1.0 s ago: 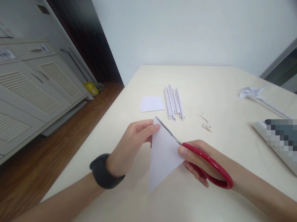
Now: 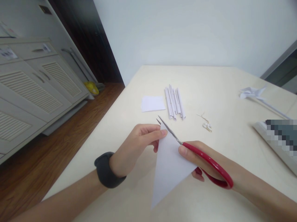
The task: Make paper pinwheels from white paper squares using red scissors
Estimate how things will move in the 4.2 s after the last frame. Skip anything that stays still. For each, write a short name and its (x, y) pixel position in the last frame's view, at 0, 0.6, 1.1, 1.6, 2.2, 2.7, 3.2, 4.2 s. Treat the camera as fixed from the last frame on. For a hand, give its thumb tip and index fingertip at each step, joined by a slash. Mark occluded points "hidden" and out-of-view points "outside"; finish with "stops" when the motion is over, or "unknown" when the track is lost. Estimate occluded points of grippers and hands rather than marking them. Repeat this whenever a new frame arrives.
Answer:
red-handled scissors: (190, 150) (190, 150) (189, 149) (189, 137) (198, 127) (205, 122) (199, 127) (209, 119)
folded white paper square: (171, 164) (170, 164) (169, 163) (171, 159) (180, 146) (186, 139) (181, 148) (186, 136)
left hand: (168, 132)/(168, 143) (167, 133)/(170, 143) (168, 130)/(166, 143) (168, 128)/(161, 143) (182, 156)/(187, 149) (187, 171)/(189, 173) (189, 165)/(192, 162) (190, 178)/(194, 163)
right hand: (178, 151)/(191, 167) (180, 154)/(190, 170) (178, 155)/(194, 168) (183, 148)/(192, 156) (190, 136)/(193, 143) (197, 128)/(198, 137) (191, 138)/(193, 144) (200, 128)/(202, 136)

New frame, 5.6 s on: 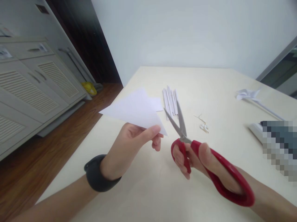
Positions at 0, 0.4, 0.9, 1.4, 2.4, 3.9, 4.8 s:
red-handled scissors: (191, 147) (184, 157) (184, 155) (184, 155) (182, 157) (182, 159) (186, 157)
folded white paper square: (137, 112) (134, 114) (136, 116) stops
left hand: (160, 128)/(158, 145) (164, 132)/(158, 144) (164, 134)/(159, 145) (165, 135)/(158, 147) (164, 135)/(158, 146) (164, 135)/(152, 149) (160, 130)/(159, 143)
right hand: (197, 150)/(190, 169) (176, 161)/(181, 177) (177, 158)/(181, 176) (177, 157)/(179, 177) (173, 156)/(180, 179) (168, 163)/(179, 179) (171, 167)/(188, 179)

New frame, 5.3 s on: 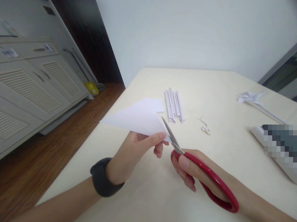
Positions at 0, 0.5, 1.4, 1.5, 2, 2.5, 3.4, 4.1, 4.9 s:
folded white paper square: (139, 120) (139, 121) (140, 121) (140, 121) (140, 122) (140, 122) (140, 123) (140, 124) (146, 129)
left hand: (165, 134)/(161, 149) (165, 135)/(163, 149) (166, 135)/(163, 150) (166, 135)/(162, 149) (166, 134)/(160, 154) (165, 135)/(160, 155) (165, 136)/(159, 154) (158, 129)/(151, 151) (163, 136)/(156, 158)
right hand: (176, 155)/(190, 179) (171, 157)/(185, 175) (173, 159)/(189, 179) (172, 158)/(188, 178) (172, 161)/(186, 177) (171, 163)/(183, 180) (172, 158)/(188, 183) (177, 159)/(195, 192) (179, 155)/(185, 184)

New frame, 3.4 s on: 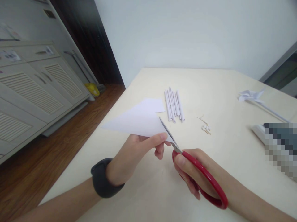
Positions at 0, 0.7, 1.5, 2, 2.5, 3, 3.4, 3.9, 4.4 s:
red-handled scissors: (186, 158) (186, 159) (186, 156) (186, 156) (185, 156) (185, 156) (185, 157) (185, 157) (195, 148)
folded white paper square: (140, 123) (140, 124) (146, 129) (146, 129) (146, 130) (146, 129) (146, 129) (147, 129) (156, 128)
left hand: (165, 135)/(159, 154) (158, 129)/(151, 151) (163, 135)/(156, 158) (164, 138)/(156, 161) (164, 137)/(157, 159) (165, 137)/(157, 159) (164, 137)/(156, 160) (165, 137)/(157, 159) (152, 121)/(160, 125)
right hand: (173, 158)/(189, 183) (177, 158)/(196, 191) (180, 154)/(186, 184) (179, 153)/(188, 185) (178, 155)/(182, 184) (175, 155)/(183, 184) (175, 159)/(183, 182) (176, 160)/(186, 188) (188, 159)/(205, 171)

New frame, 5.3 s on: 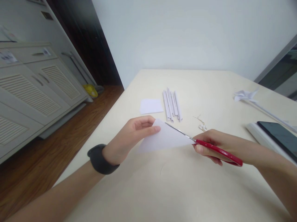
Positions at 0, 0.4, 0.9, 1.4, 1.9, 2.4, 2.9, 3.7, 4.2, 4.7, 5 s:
red-handled scissors: (200, 144) (197, 149) (197, 148) (197, 150) (193, 150) (192, 149) (191, 150) (191, 150) (190, 149) (190, 145) (188, 136)
folded white paper square: (161, 138) (160, 139) (166, 144) (166, 146) (164, 148) (162, 148) (161, 148) (161, 149) (160, 147) (161, 149) (163, 158)
left hand: (161, 128)/(160, 130) (162, 127)/(162, 133) (165, 133)/(164, 140) (164, 132)/(158, 143) (166, 134)/(159, 145) (165, 132)/(164, 142) (164, 133)/(162, 142) (163, 134)/(160, 144) (162, 135)/(162, 142) (161, 137)/(160, 144) (166, 147)/(161, 154)
right hand: (196, 151)/(214, 158) (204, 162)/(207, 166) (200, 162)/(198, 165) (201, 165)/(191, 164) (195, 163)/(200, 166) (190, 156)/(200, 167) (189, 155)/(194, 172) (188, 156)/(197, 174) (188, 154)/(197, 172) (189, 149)/(202, 167) (186, 140)/(200, 147)

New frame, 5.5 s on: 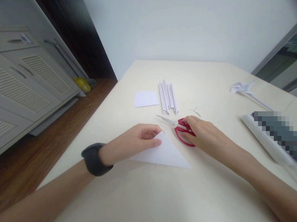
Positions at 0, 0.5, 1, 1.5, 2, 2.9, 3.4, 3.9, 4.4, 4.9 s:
red-handled scissors: (180, 126) (180, 134) stops
folded white paper square: (161, 151) (162, 143) (167, 135) (170, 137) (168, 129) (176, 142) (175, 143) (174, 139) (172, 134) (165, 141)
left hand: (165, 141)/(170, 144) (164, 135)/(166, 135) (161, 123)/(171, 125) (166, 136)/(178, 131) (166, 145)/(175, 135) (167, 141)/(175, 137) (170, 141)/(173, 142) (171, 143)/(174, 132) (172, 144)/(177, 137) (169, 140)/(175, 136)
right hand: (183, 131)/(184, 130) (180, 130)/(174, 135) (182, 129)/(183, 130) (185, 126)/(186, 129) (179, 128)/(177, 130) (181, 133)/(179, 135) (179, 132)/(180, 128) (176, 131)/(178, 132) (179, 129)/(178, 129) (179, 136)/(171, 137)

